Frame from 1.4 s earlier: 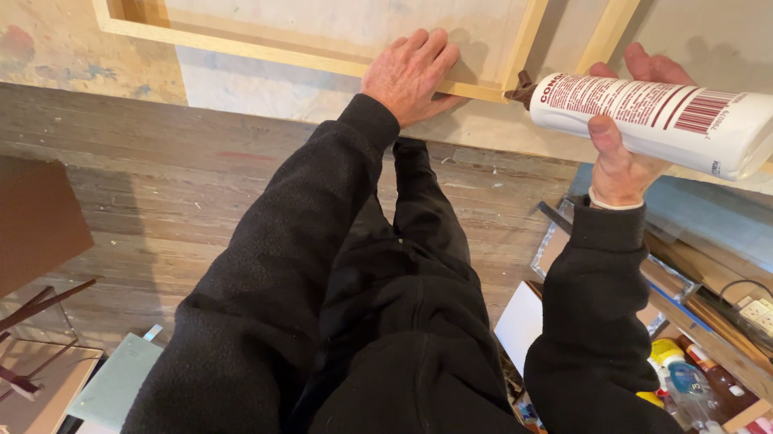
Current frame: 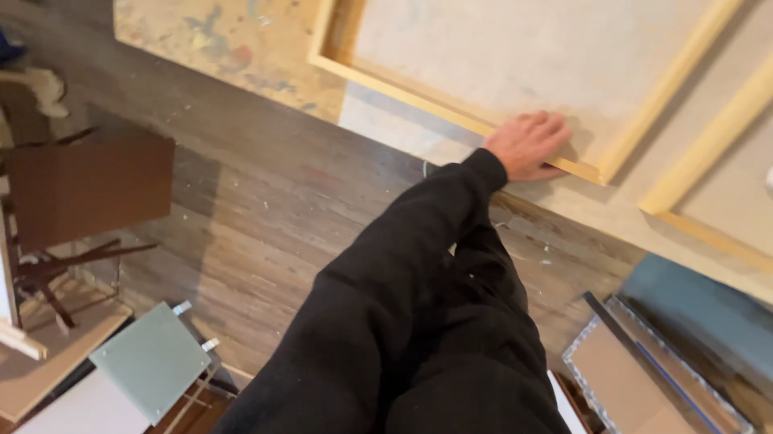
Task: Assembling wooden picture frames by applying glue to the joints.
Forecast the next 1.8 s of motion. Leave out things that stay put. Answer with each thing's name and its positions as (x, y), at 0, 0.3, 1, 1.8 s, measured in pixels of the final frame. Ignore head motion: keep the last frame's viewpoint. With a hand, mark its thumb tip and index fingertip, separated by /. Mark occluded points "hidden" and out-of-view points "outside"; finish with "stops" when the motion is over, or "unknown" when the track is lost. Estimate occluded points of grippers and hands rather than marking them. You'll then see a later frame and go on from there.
white glue bottle with brown cap: hidden (766, 181) outside outside
left hand: (563, 170)/(565, 131) (542, 173)/(542, 139) (548, 166)/(544, 131) (555, 157)/(551, 126)

